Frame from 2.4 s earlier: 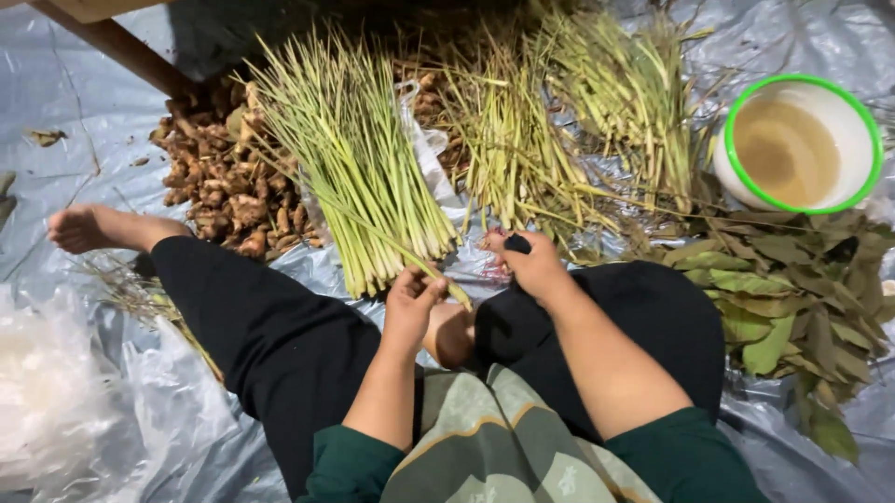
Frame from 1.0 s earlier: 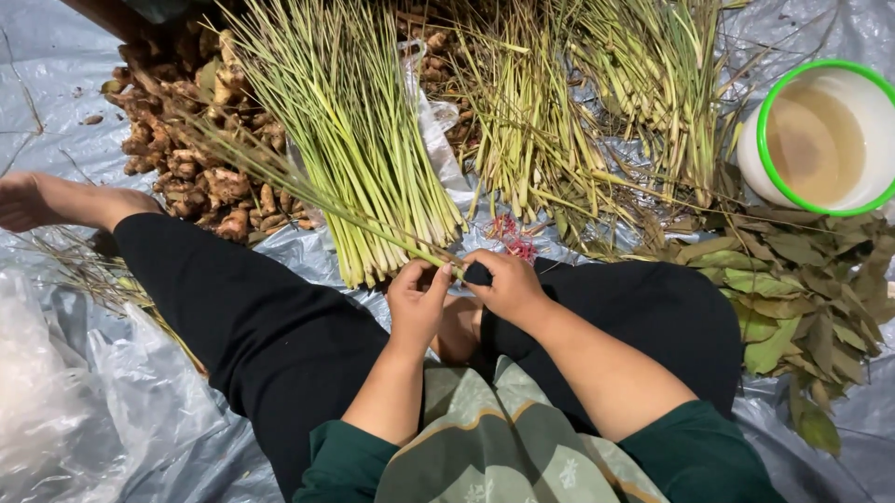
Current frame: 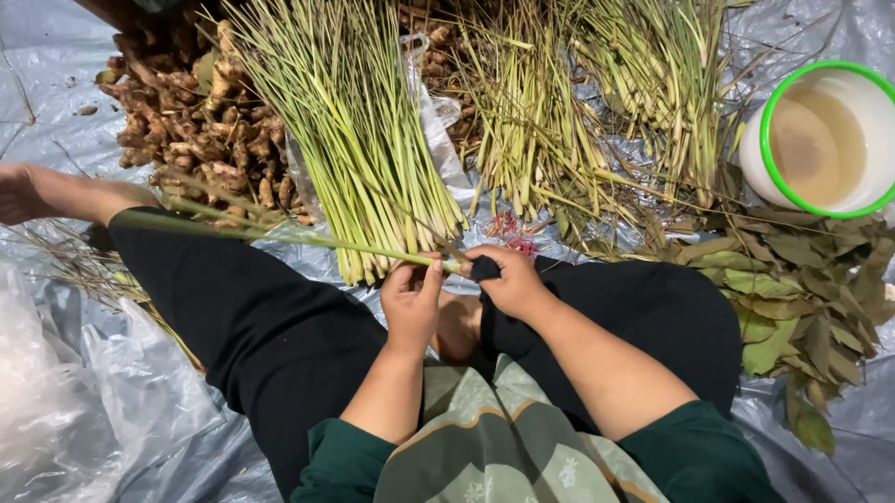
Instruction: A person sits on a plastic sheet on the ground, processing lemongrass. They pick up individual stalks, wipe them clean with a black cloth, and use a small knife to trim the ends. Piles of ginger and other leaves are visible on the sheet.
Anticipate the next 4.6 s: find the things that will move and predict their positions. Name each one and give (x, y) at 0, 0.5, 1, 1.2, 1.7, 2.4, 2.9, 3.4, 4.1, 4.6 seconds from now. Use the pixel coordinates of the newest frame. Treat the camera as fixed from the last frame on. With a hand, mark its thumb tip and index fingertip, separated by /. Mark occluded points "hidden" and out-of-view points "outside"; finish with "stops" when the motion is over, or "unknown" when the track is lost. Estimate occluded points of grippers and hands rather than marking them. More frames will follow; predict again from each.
lemongrass stalk: (308, 239) (328, 290) (367, 344) (371, 339) (323, 288) (309, 304) (309, 293) (290, 275) (286, 212) (261, 240)
black cloth: (485, 270) (503, 254) (528, 240) (539, 234) (615, 189) (493, 274) (569, 211) (494, 265) (486, 280) (487, 275)
left hand: (438, 263)/(439, 258) (440, 263)/(439, 257) (472, 281)/(465, 279) (471, 288)/(463, 289) (439, 282)/(408, 271) (423, 273)/(398, 276) (420, 276)/(387, 262) (441, 277)/(422, 261) (437, 275)/(426, 257) (450, 276)/(445, 260)
right hand: (463, 273)/(464, 259) (477, 243)/(479, 243) (523, 214)/(515, 226) (546, 210)/(537, 219) (599, 171)/(628, 154) (476, 265)/(481, 264) (554, 186)/(549, 192) (461, 265)/(463, 256) (459, 282)/(461, 275) (466, 276)/(464, 272)

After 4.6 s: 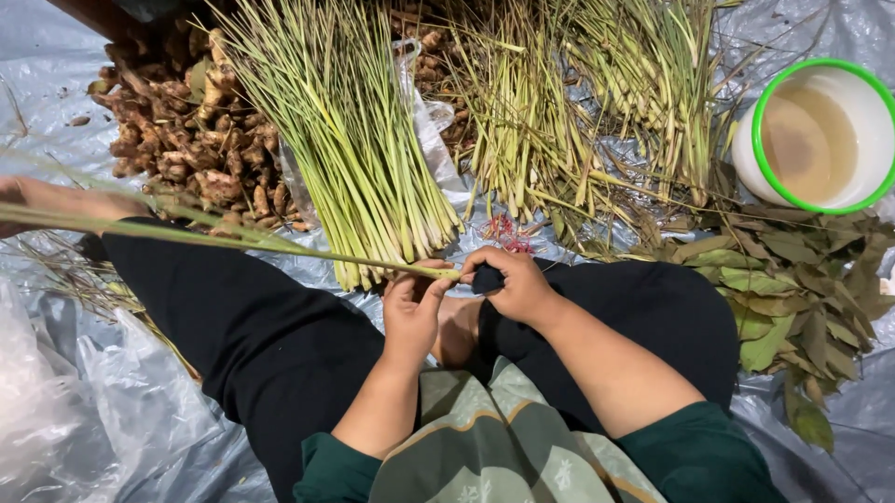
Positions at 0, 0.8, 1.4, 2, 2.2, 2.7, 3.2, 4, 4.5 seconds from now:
lemongrass stalk: (259, 245) (282, 187) (442, 116) (553, 158) (451, 126) (485, 139) (432, 149) (510, 199) (587, 242)
black cloth: (487, 278) (595, 214) (485, 234) (569, 191) (500, 239) (472, 253) (452, 275) (495, 246) (618, 195)
left hand: (450, 279)/(444, 262) (417, 267)/(411, 242) (466, 286)/(462, 271) (486, 304)/(481, 292) (468, 285)/(453, 276) (487, 299)/(478, 294) (477, 297)/(463, 295) (499, 320)/(491, 307) (502, 355)/(498, 342)
right hand: (465, 278)/(464, 275) (607, 170)/(605, 179) (511, 219)/(501, 234) (586, 185)/(563, 187) (523, 252)/(526, 231) (483, 244)/(471, 238) (464, 268)/(454, 255) (505, 237)/(499, 227) (653, 181)/(651, 177)

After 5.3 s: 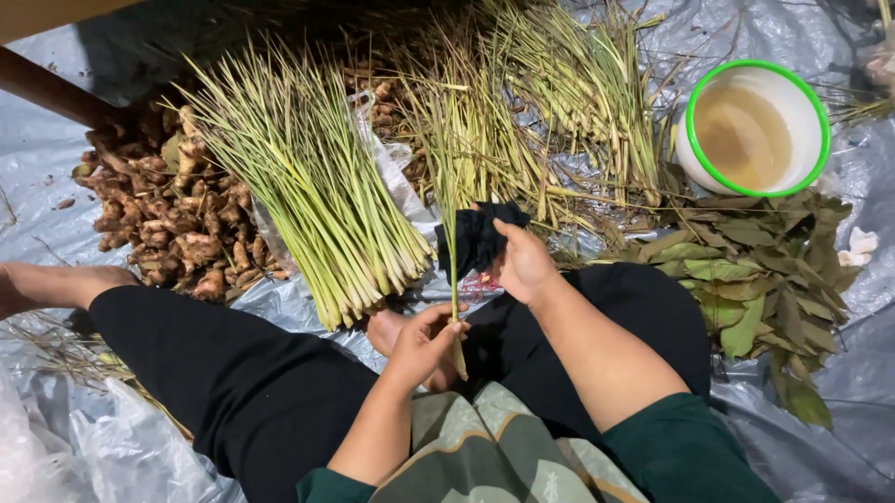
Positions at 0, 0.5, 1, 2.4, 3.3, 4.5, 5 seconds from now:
lemongrass stalk: (452, 217) (456, 225) (469, 233) (454, 229) (489, 237) (384, 212) (393, 227)
black cloth: (475, 238) (456, 244) (464, 258) (587, 173) (471, 255) (529, 203) (438, 297)
left hand: (460, 327)/(462, 306) (458, 325)/(464, 310) (461, 326)/(467, 321) (461, 341)/(456, 332) (469, 333)/(458, 325) (436, 307)/(434, 303) (405, 300)/(406, 299)
right hand: (497, 211)/(475, 221) (489, 236)/(472, 222) (465, 250)/(469, 243) (649, 163)/(616, 161) (472, 241)/(480, 236) (559, 195)/(543, 192) (443, 278)/(431, 284)

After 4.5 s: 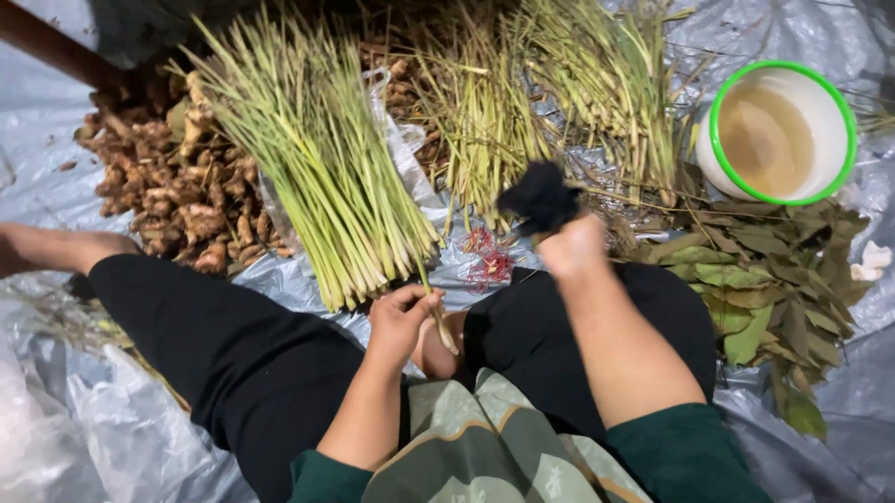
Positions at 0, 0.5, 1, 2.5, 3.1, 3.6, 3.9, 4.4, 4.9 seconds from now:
lemongrass stalk: (392, 203) (400, 218) (304, 282) (292, 204) hidden hidden hidden hidden hidden
black cloth: (540, 197) (444, 290) (417, 333) (433, 338) (434, 339) (432, 340) (432, 339) (524, 228) (634, 192)
left hand: (442, 300)/(440, 297) (411, 293)/(412, 291) (329, 283)/(340, 289) (344, 249)/(316, 230) (340, 246)/(315, 229) (389, 251)/(364, 223) (379, 250)/(377, 245) (461, 315)/(460, 306) (465, 321)/(466, 307)
right hand: (571, 190)/(555, 186) (450, 271)/(437, 277) (411, 325)/(416, 325) (429, 339)/(437, 335) (431, 340)/(436, 330) (430, 338)/(429, 328) (422, 332)/(425, 324) (511, 215)/(501, 204) (631, 147)/(626, 161)

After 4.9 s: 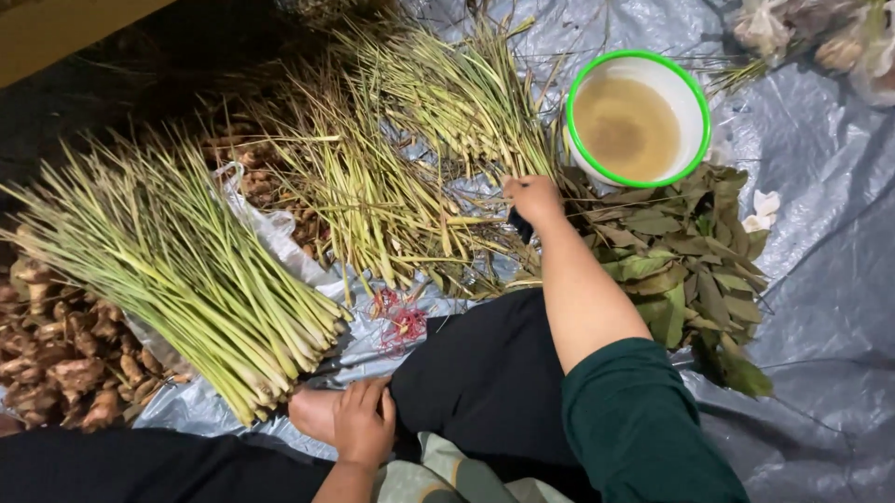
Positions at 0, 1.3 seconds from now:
right hand: (504, 182)/(507, 193) (492, 144)/(490, 131)

